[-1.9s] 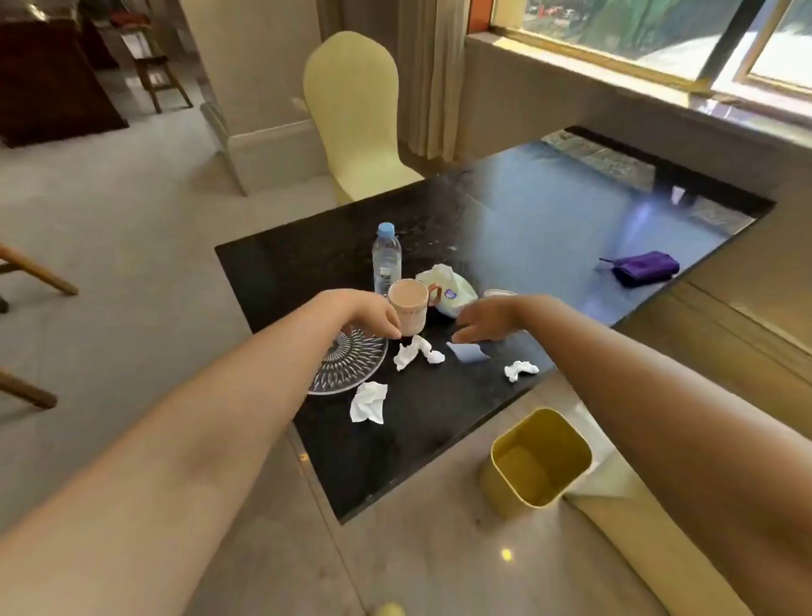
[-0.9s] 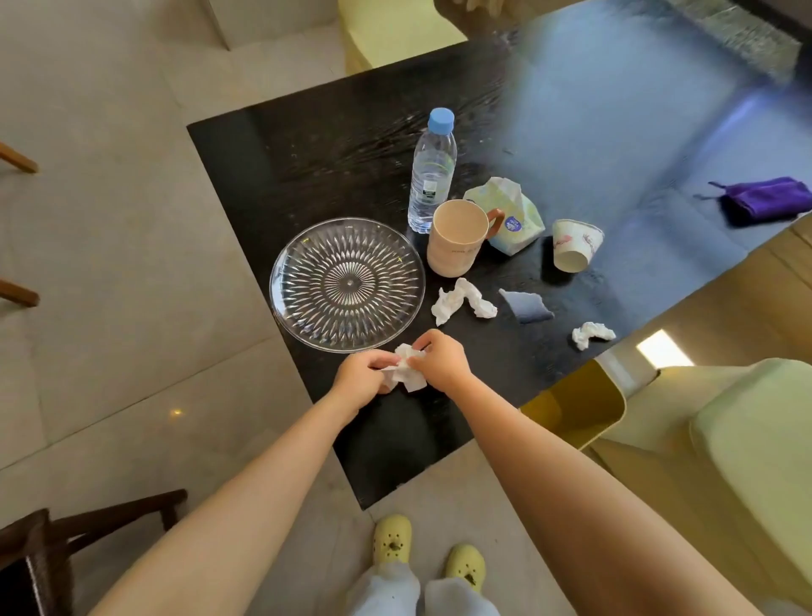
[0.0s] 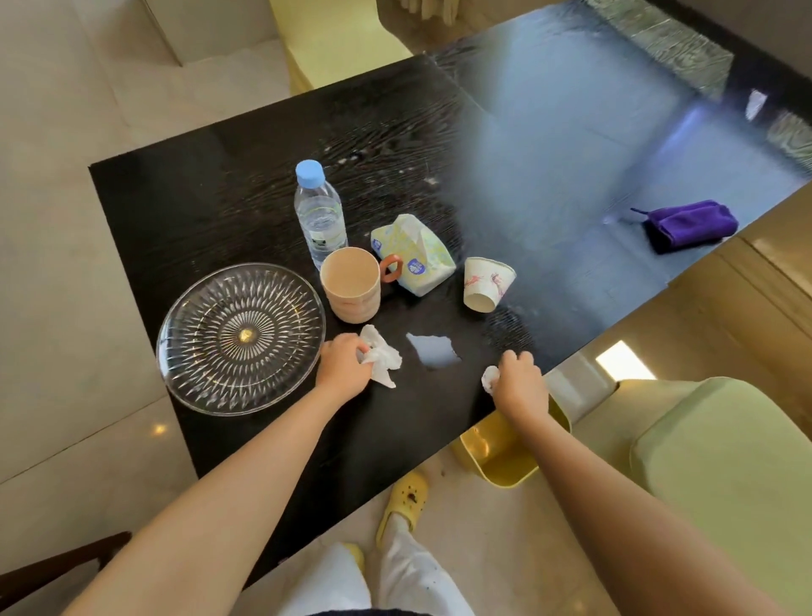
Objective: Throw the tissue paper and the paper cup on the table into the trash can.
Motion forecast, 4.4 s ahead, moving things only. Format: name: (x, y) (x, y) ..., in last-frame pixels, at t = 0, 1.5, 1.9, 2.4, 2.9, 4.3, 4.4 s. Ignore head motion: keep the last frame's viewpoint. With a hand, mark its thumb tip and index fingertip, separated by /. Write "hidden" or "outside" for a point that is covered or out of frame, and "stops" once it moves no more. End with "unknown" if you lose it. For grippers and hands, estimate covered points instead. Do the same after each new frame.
crumpled white tissue: (379, 357) (468, 345) (534, 324) (583, 341) (577, 361) (519, 456) (509, 457)
white paper cup: (486, 283) (486, 283) (486, 283) (483, 275) (579, 321) (525, 436) (514, 437)
left hand: (369, 362)/(367, 363) (465, 333)/(464, 325) (525, 311)/(525, 307) (502, 295)/(464, 274) (617, 335)/(589, 307) (567, 366)/(565, 329) (568, 364)/(565, 329)
right hand: (498, 384)/(503, 360) (455, 352)/(472, 316) (541, 314)/(545, 295) (599, 335)/(601, 320) (588, 348)/(583, 335) (529, 431)/(537, 430) (517, 434)/(527, 433)

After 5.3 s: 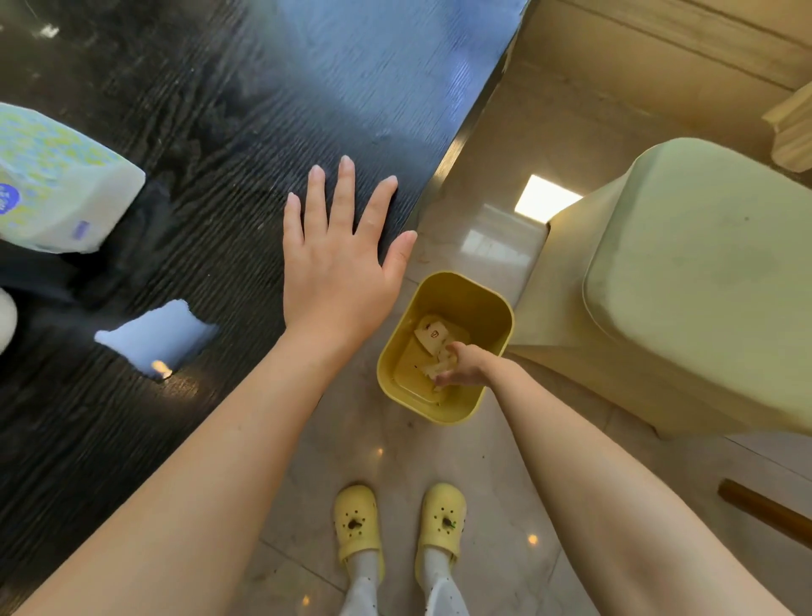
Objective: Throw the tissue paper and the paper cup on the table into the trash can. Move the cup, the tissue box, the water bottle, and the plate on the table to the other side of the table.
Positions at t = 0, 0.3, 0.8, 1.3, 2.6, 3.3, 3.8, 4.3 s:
beige mug with brown handle: (6, 318) (6, 318) (6, 318) (6, 318) outside outside outside hidden
left hand: (404, 234)/(381, 176) (404, 236)/(381, 176) (391, 231)/(370, 161) outside/(58, 133) outside outside outside unknown
right hand: (428, 382)/(446, 349) (449, 370)/(459, 336) (476, 283)/(488, 248) (164, 219)/(321, 149) outside outside unknown

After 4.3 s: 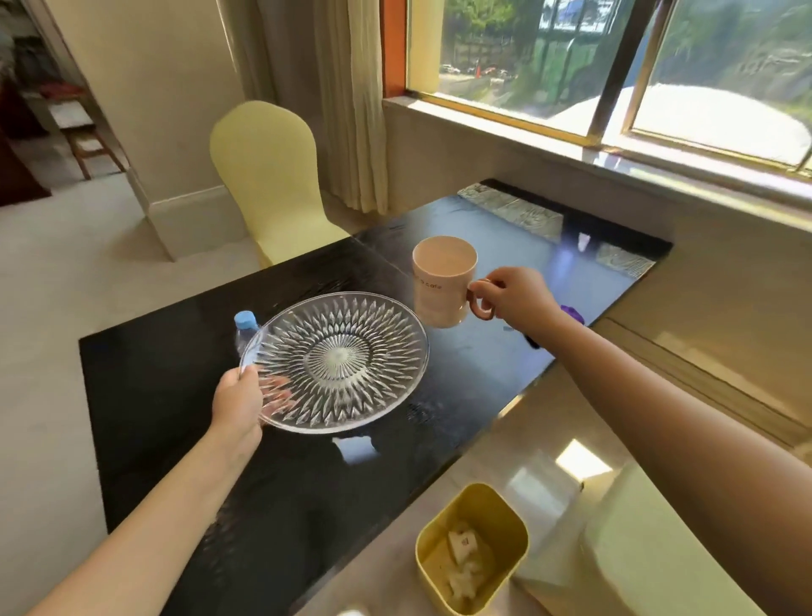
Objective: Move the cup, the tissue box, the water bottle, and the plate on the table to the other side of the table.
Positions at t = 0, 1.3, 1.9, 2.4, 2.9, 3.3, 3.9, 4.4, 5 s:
beige mug with brown handle: (444, 279) (470, 248) (455, 265) stops
clear glass plate: (335, 361) (372, 328) (432, 330) (452, 324) (456, 327) (454, 328) (453, 319) stops
green soft tissue pack: (339, 370) (339, 370) (339, 370) (339, 370) (339, 370) (339, 368) (337, 364) (311, 321) (309, 264)
water bottle with blue cap: (249, 338) (249, 338) (249, 338) (249, 338) (249, 338) (249, 338) (249, 338) (249, 338) (260, 354)
left hand: (248, 365)/(260, 365) (332, 311)/(334, 315) (398, 318)/(402, 318) (417, 315)/(418, 317) (372, 355)/(364, 354) (346, 377)/(317, 377) (337, 372)/(323, 381) (309, 331)/(290, 334) (265, 318)/(247, 320)
right hand: (476, 277)/(481, 298) (486, 251)/(487, 261) (468, 266)/(471, 274) (491, 294)/(494, 303) (495, 309)/(493, 316) (495, 320)/(502, 325) (418, 330)/(419, 323) (316, 315)/(317, 325) (313, 259)/(317, 263)

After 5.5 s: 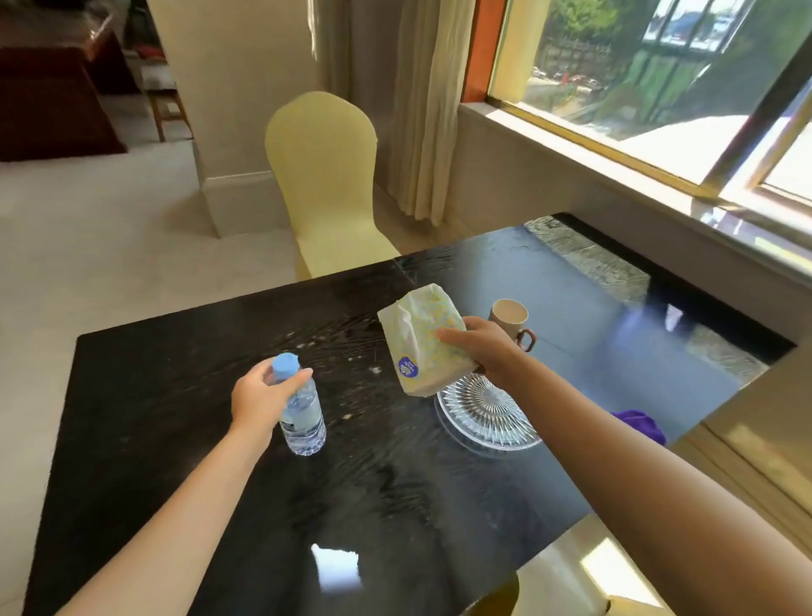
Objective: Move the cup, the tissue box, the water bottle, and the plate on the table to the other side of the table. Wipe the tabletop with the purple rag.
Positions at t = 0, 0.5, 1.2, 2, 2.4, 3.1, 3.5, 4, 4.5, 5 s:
green soft tissue pack: (425, 339) (556, 330) (585, 359) (588, 344) (588, 344) (588, 344) (588, 344) (588, 344) (588, 344) hidden
water bottle with blue cap: (298, 408) (482, 343) (583, 326) (600, 350) (587, 354) (591, 354) (591, 354) (591, 354) (591, 354) hidden
purple rag: (641, 427) (641, 427) (641, 427) (642, 417) (639, 421) (678, 392) (681, 389) (501, 463) outside (117, 589)
left hand: (309, 369)/(286, 360) (504, 312)/(493, 296) (606, 303)/(599, 288) (624, 335)/(616, 321) (611, 346)/(579, 331) (622, 417)/(620, 410) (615, 382)/(610, 375) (449, 400)/(450, 391) outside/(168, 608) (91, 584)/(104, 569)
right hand: (436, 334)/(439, 331) (573, 327)/(571, 333) (604, 357)/(598, 363) (638, 410)/(633, 408) (638, 427)/(631, 412) (666, 397)/(661, 391) (677, 386)/(669, 381) (530, 401)/(533, 403) (279, 549)/(281, 538) (197, 520)/(197, 517)

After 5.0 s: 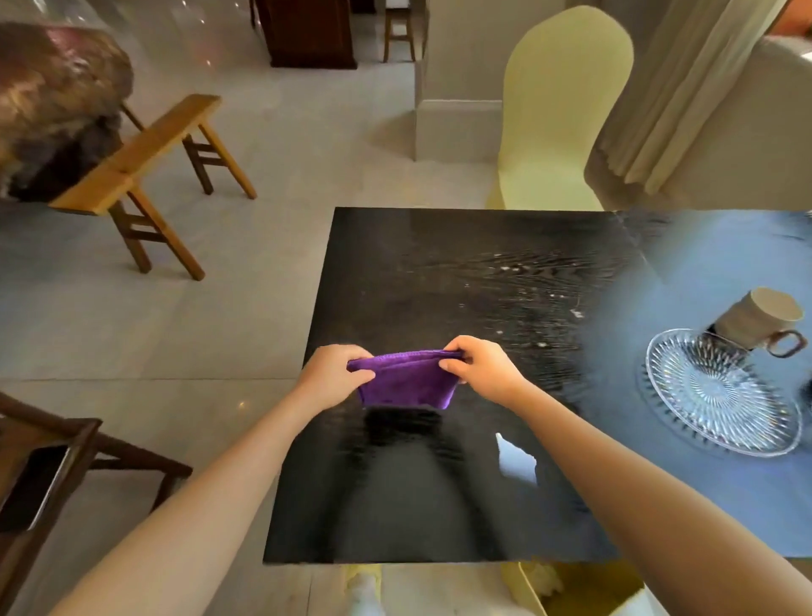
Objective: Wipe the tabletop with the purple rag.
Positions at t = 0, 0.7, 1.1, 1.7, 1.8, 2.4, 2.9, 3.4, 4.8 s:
purple rag: (407, 378) (390, 272) (390, 278) (420, 299) (429, 300) (494, 316) (550, 358) (505, 368) (377, 435)
left hand: (372, 371)/(377, 366) (376, 282)/(376, 281) (378, 360)/(357, 347) (397, 376)/(369, 354) (400, 380)/(372, 357) (400, 381)/(372, 356) (400, 383)/(370, 355) (373, 445)/(343, 412) (379, 508)/(345, 472)
right hand: (442, 363)/(442, 361) (422, 278)/(427, 279) (363, 316)/(380, 286) (414, 315)/(413, 293) (429, 315)/(428, 295) (503, 332)/(501, 311) (558, 370)/(560, 346) (503, 352)/(507, 345) (374, 446)/(367, 418)

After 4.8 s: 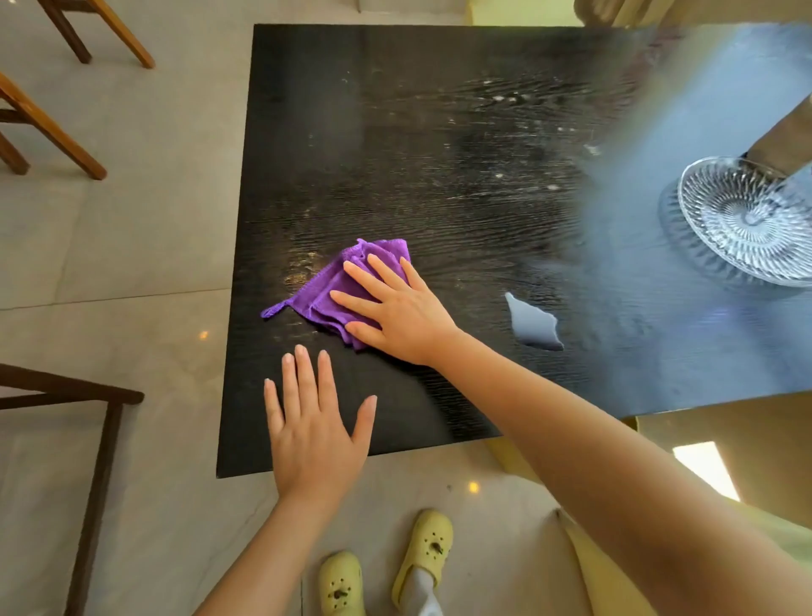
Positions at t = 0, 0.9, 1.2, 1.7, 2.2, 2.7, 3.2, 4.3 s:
purple rag: (355, 290) (591, 304) (583, 325) (601, 305) (608, 290) (576, 347) (495, 399) (687, 280)
left hand: (367, 396)/(316, 360) (373, 400)/(318, 357) (375, 402)/(318, 359) (375, 404)/(319, 358) (441, 392)/(403, 346) (440, 395)/(402, 350) (431, 362)/(410, 322) (636, 273)/(647, 264)
right hand: (351, 324)/(337, 291) (593, 328)/(586, 298) (556, 346)/(572, 321) (612, 326)/(609, 303) (593, 315)/(607, 278) (567, 371)/(575, 346) (518, 370)/(530, 329) (753, 288)/(742, 278)

